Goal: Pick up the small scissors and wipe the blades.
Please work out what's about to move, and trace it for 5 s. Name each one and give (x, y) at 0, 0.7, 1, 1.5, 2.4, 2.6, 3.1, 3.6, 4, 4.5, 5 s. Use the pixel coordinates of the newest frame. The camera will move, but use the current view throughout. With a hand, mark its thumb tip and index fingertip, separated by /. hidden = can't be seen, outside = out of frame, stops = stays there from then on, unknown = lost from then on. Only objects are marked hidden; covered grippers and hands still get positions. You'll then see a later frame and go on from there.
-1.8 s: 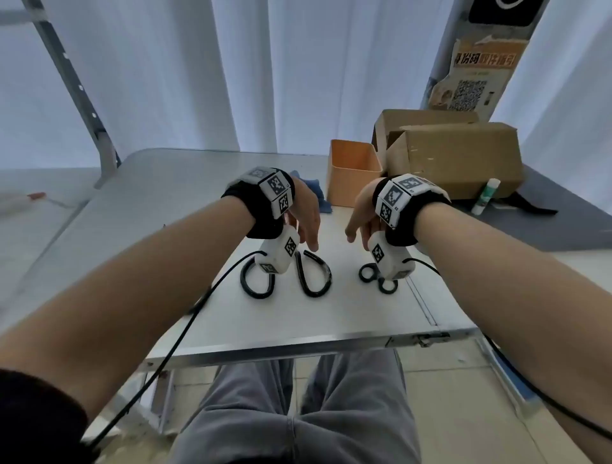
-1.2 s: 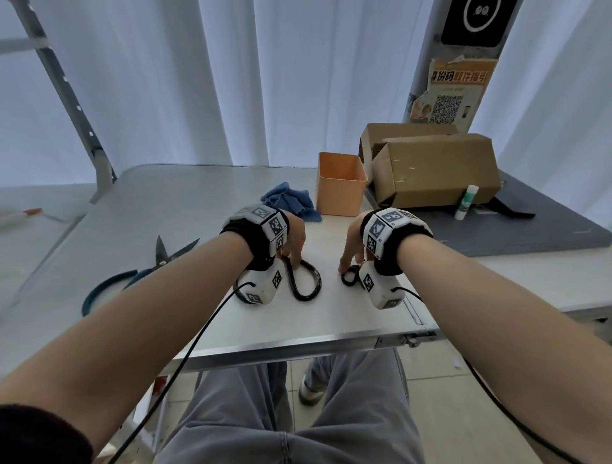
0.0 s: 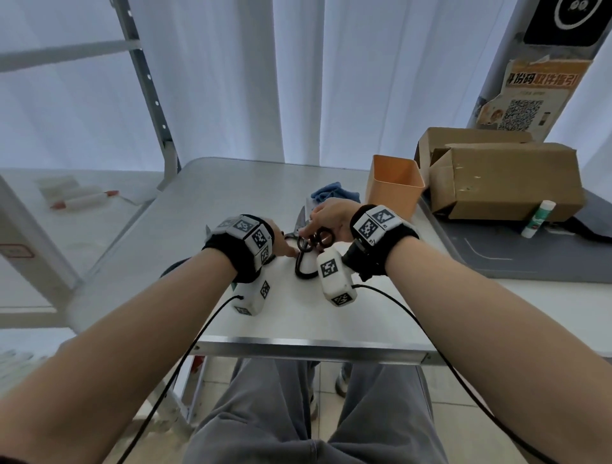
small black-handled scissors: (311, 233) (290, 193) (297, 178) (339, 143) (346, 115) (346, 111) (348, 113) (339, 114) (343, 114) stops
large black-handled scissors: (300, 251) (264, 219) (272, 210) stops
blue cloth: (334, 194) (334, 194) (334, 194) (334, 194) (327, 163) (318, 158) (320, 165) (319, 168) (321, 168) (329, 167) (329, 167)
left hand: (298, 246)/(269, 228) (275, 206)/(244, 187) (282, 183)/(259, 167) (326, 182)/(327, 172) (319, 120)/(319, 128) (309, 102)/(312, 112) (316, 116)/(323, 126) (324, 127)/(328, 129) (335, 128)/(337, 135) (332, 133)/(321, 123) (335, 130)/(328, 121)
right hand: (305, 237)/(311, 228) (277, 207)/(289, 196) (285, 190)/(295, 181) (332, 148)/(343, 144) (342, 127)/(342, 128) (343, 125)/(343, 125) (345, 129)/(346, 129) (340, 136)/(341, 134) (336, 145)/(349, 139) (341, 130)/(348, 128) (344, 128)/(352, 122)

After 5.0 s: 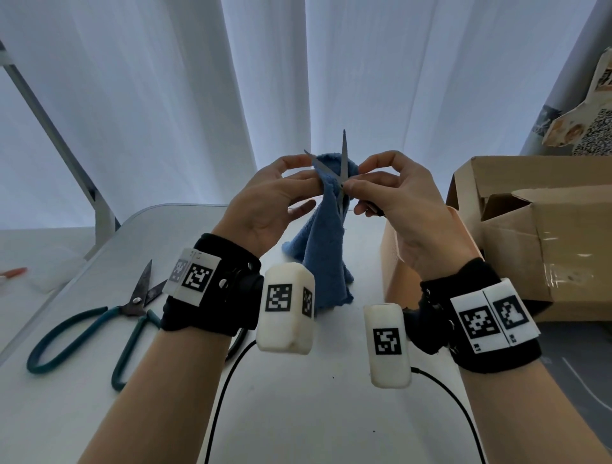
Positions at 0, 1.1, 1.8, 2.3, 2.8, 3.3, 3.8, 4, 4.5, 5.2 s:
small black-handled scissors: (343, 183) (344, 172) (343, 168) (351, 167) (370, 166) (374, 179) (356, 182) (349, 182) (349, 188) (350, 193)
blue cloth: (323, 237) (339, 236) (329, 225) (336, 228) (341, 234) (349, 249) (341, 255) (335, 254) (330, 260) (333, 265)
left hand: (329, 184)/(318, 164) (338, 176)/(345, 177) (323, 161)/(330, 161) (331, 170)/(330, 168) (346, 186)/(345, 181) (353, 195)/(351, 191) (342, 194)/(345, 195) (338, 194)/(336, 197) (340, 208)/(339, 204) (342, 213)/(343, 209)
right hand: (345, 181)/(359, 170) (350, 194)/(341, 166) (359, 165)/(357, 165) (366, 166)/(362, 164) (359, 162)/(373, 164) (362, 174)/(371, 163) (346, 182)/(345, 173) (345, 181)/(335, 175) (348, 191)/(338, 182) (342, 196)/(340, 184)

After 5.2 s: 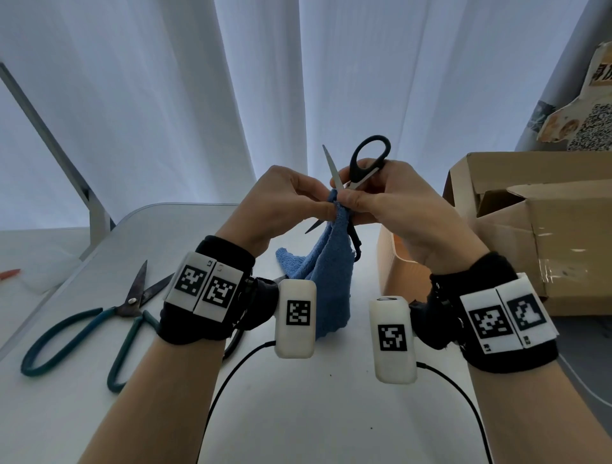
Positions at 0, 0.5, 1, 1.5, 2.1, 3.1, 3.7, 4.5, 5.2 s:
small black-handled scissors: (345, 190) (347, 181) (354, 189) (351, 183) (352, 182) (380, 158) (361, 189) (361, 177) (349, 180)
blue cloth: (328, 263) (324, 247) (329, 255) (328, 252) (327, 251) (326, 231) (318, 236) (322, 246) (331, 249)
left hand: (338, 210)/(339, 207) (328, 195)/(338, 190) (333, 199)/(346, 196) (341, 193)/(340, 195) (337, 195)/(337, 195) (330, 172)/(339, 182) (305, 177)/(331, 183) (320, 183)/(336, 191) (340, 202)/(346, 200)
right hand: (338, 194)/(335, 181) (344, 177)/(348, 173) (347, 187)/(346, 177) (346, 179)/(344, 171) (349, 178)/(345, 172) (380, 152)/(377, 143) (357, 178)/(350, 179) (355, 167)/(351, 164) (341, 173)/(332, 166)

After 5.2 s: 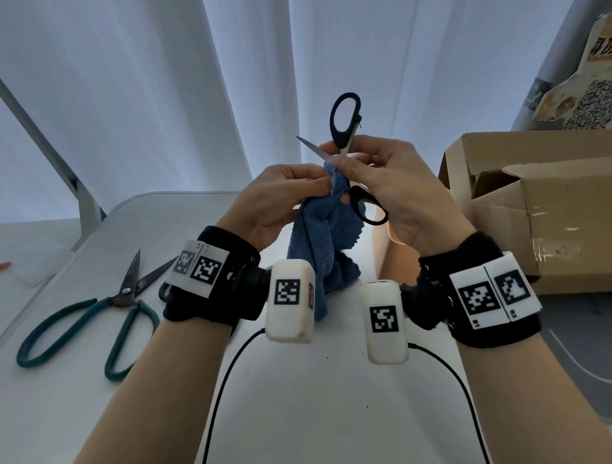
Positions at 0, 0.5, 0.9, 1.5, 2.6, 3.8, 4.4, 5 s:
small black-handled scissors: (342, 163) (344, 161) (345, 163) (325, 153) (326, 154) (326, 150) (330, 151) (333, 156)
blue cloth: (325, 233) (324, 233) (323, 234) (312, 227) (315, 229) (322, 232) stops
left hand: (333, 186)/(339, 183) (338, 185)/(343, 179) (333, 186)/(341, 177) (316, 165)/(322, 168) (316, 169)/(323, 166) (326, 162)/(328, 176) (330, 162)/(328, 179) (327, 172)/(322, 181)
right hand: (334, 156)/(324, 148) (337, 155)/(327, 147) (338, 155)/(328, 148) (333, 166)/(336, 178) (338, 169)/(327, 181) (332, 182)/(338, 189) stops

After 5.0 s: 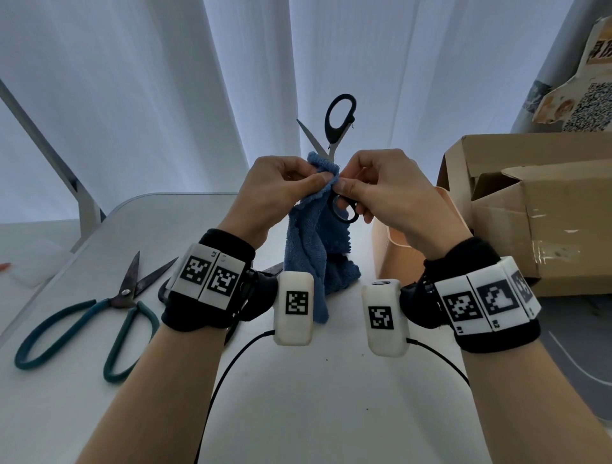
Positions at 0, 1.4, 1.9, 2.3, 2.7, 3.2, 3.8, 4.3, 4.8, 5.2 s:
small black-handled scissors: (333, 158) (330, 158) (336, 157) (334, 157) (334, 158) (338, 157) (347, 158) (342, 158) (347, 158) (353, 156)
blue cloth: (318, 234) (323, 240) (321, 240) (322, 239) (322, 240) (319, 237) (323, 236) (331, 241) (327, 240) (325, 240)
left hand: (327, 174)/(322, 183) (328, 172)/(324, 189) (331, 175)/(326, 191) (327, 176)/(336, 178) (332, 172)/(326, 193) (324, 178)/(329, 179) (326, 174)/(337, 177) (346, 184)/(343, 192) (345, 182)/(332, 197) (337, 187)/(337, 192)
right hand: (335, 182)/(341, 190) (339, 181)/(342, 190) (343, 176)/(348, 183) (337, 178)/(347, 185) (338, 176)/(347, 185) (334, 158)/(342, 170) (339, 152)/(343, 166) (341, 154)/(338, 165) (340, 153)/(339, 164) (347, 151)/(346, 165)

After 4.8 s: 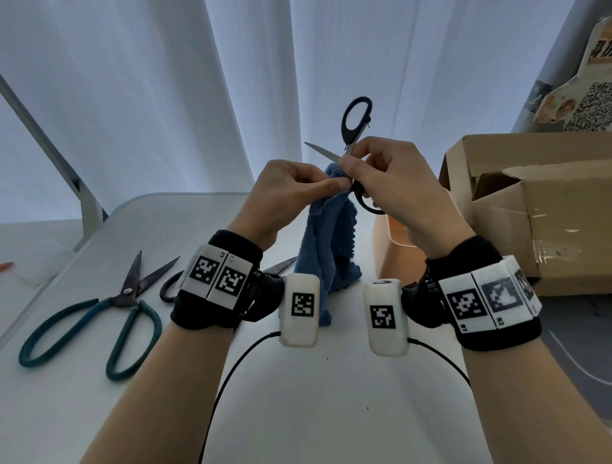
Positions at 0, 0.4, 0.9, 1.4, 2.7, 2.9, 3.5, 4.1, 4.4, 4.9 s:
small black-handled scissors: (348, 158) (354, 156) (359, 148) (364, 147) (339, 156) (337, 154) (338, 153) (340, 161) (348, 155) (354, 154)
left hand: (345, 181)/(333, 196) (337, 186)/(337, 191) (335, 181)/(336, 192) (339, 174)/(331, 199) (335, 172)/(337, 177) (331, 170)/(336, 177) (328, 166)/(333, 175) (331, 170)/(332, 178) (330, 173)/(331, 181) (333, 179)/(331, 185)
right hand: (341, 152)/(340, 164) (348, 151)/(346, 164) (354, 143)/(351, 158) (360, 139)/(358, 157) (337, 159)/(337, 164) (338, 153)/(332, 161) (338, 150)/(342, 166) (337, 163)/(342, 173) (348, 155)/(349, 163) (354, 152)/(354, 158)

